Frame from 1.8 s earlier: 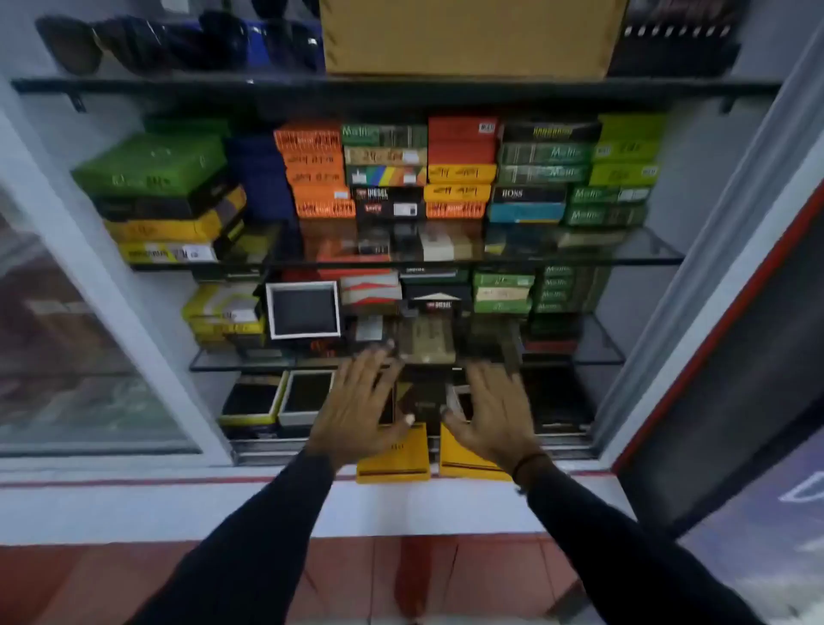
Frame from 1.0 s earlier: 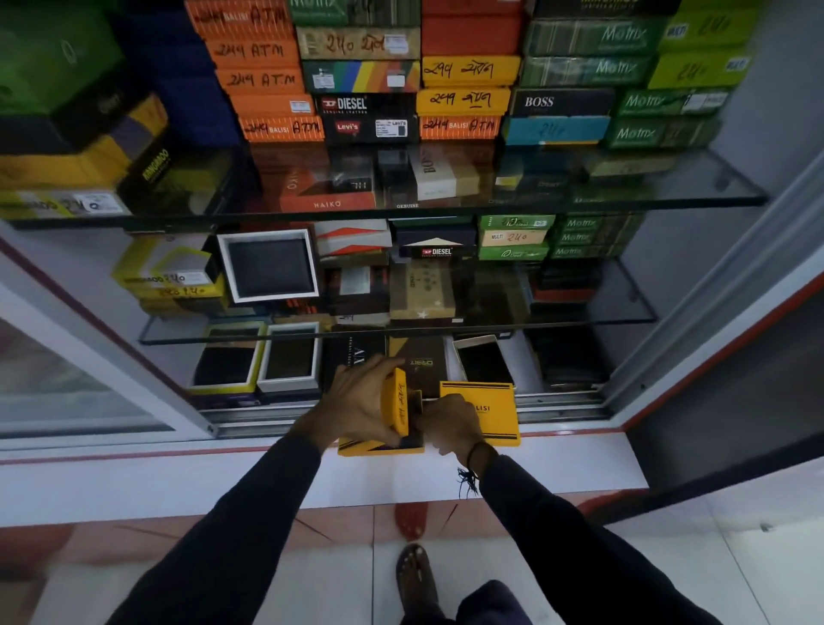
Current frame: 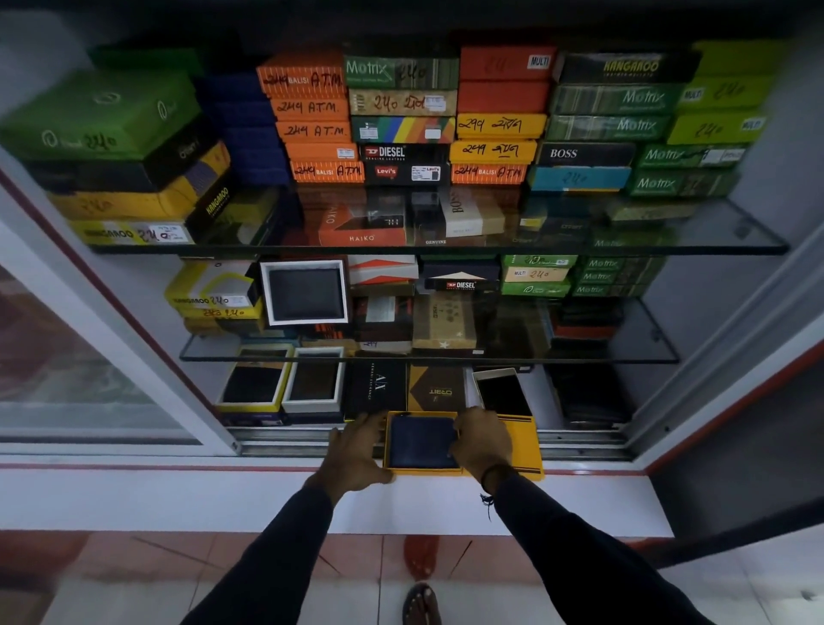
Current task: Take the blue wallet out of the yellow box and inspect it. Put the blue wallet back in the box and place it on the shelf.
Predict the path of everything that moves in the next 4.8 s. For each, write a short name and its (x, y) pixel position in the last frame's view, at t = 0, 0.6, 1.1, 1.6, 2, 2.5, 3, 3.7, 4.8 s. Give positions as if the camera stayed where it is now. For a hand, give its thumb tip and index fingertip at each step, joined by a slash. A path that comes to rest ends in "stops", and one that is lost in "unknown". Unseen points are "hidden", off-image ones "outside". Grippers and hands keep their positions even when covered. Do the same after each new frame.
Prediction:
blue wallet: (422, 442) (412, 443) (433, 414) (443, 396) (435, 396) (430, 393) (421, 394) (420, 407) (445, 422)
left hand: (396, 483)/(388, 412) (398, 482)/(393, 420) (406, 428)/(408, 395) (408, 394)/(424, 396) (396, 388)/(420, 395) (388, 389)/(411, 395) (387, 394)/(396, 388) (403, 419)/(400, 409) (426, 461)/(416, 397)
right hand: (454, 446)/(456, 436) (407, 429)/(428, 413) (455, 402)/(449, 404) (440, 406)/(428, 402) (442, 406)/(428, 397) (445, 395)/(428, 393) (474, 392)/(466, 387) (448, 409)/(448, 409) (486, 414)/(467, 431)

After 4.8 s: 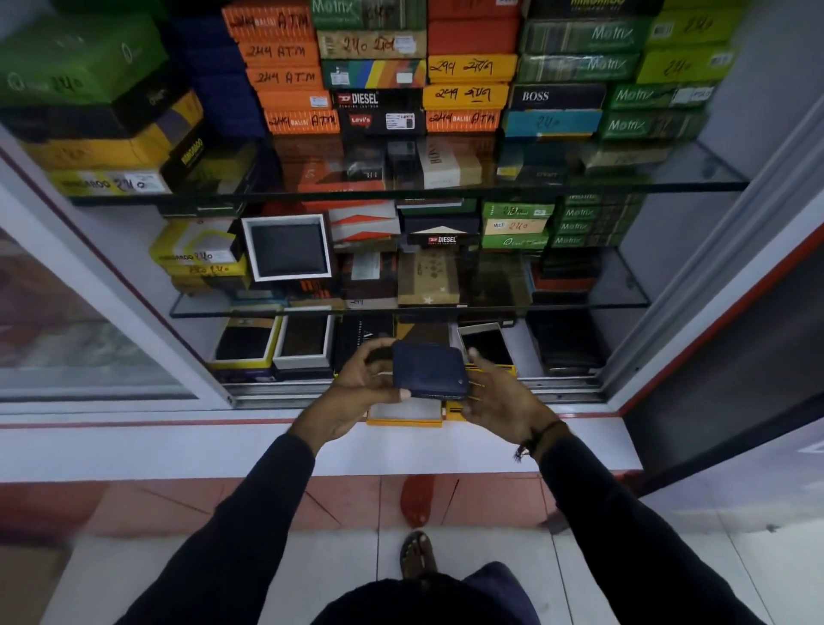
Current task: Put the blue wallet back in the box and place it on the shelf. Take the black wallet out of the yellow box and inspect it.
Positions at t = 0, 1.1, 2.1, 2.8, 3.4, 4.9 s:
blue wallet: (429, 370) (409, 399) (410, 343) (423, 240) stops
yellow wallet box: (406, 407) (407, 399) (409, 343) (423, 241) stops
yellow wallet box: (478, 394) (478, 394) (478, 394) (478, 394) (486, 392) (428, 397)
left hand: (408, 400)/(400, 345) (386, 382)/(382, 381) (379, 331)/(375, 330) (395, 236)/(384, 235) (507, 437)/(512, 367) (418, 432)/(403, 384)
right hand: (466, 359)/(449, 376) (458, 374)/(463, 363) (428, 343)/(442, 335) (450, 241)/(463, 224) (534, 400)/(523, 406) (438, 394)/(453, 384)

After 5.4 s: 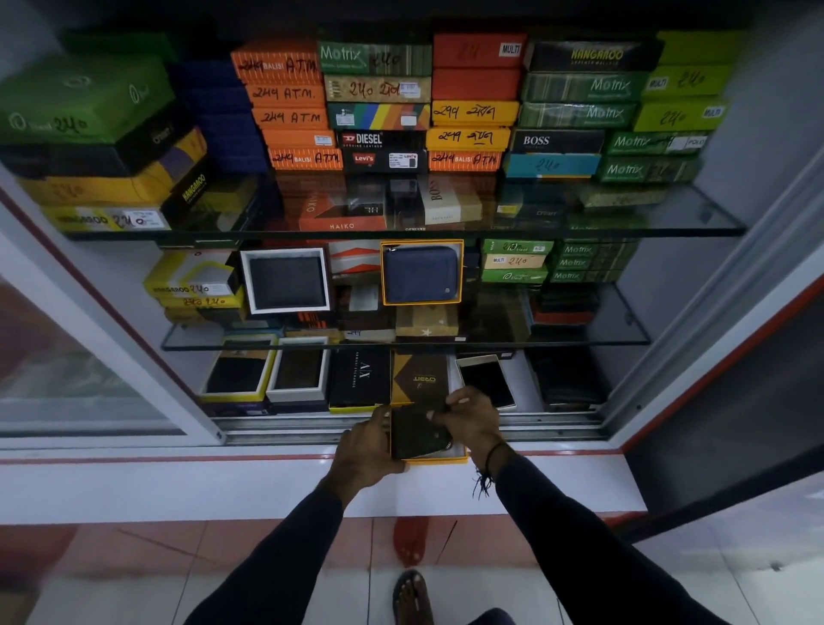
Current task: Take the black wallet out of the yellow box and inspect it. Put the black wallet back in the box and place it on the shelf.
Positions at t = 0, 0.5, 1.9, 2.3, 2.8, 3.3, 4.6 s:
black wallet: (420, 432) (438, 408) (424, 405) (450, 405) (440, 404) (428, 435) (517, 275)
yellow wallet box: (429, 436) (433, 442) (433, 442) (433, 442) (433, 442) (429, 436) (520, 274)
left hand: (413, 468)/(395, 413) (410, 422)/(411, 392) (389, 414)/(398, 406) (423, 432)/(416, 379) (406, 424)/(411, 413) (412, 438)/(399, 438) (486, 285)/(480, 271)
right hand: (427, 413)/(446, 402) (468, 396)/(458, 399) (478, 397)/(496, 383) (481, 386)/(461, 397) (473, 425)/(468, 402) (450, 434)/(460, 423) (543, 279)/(553, 283)

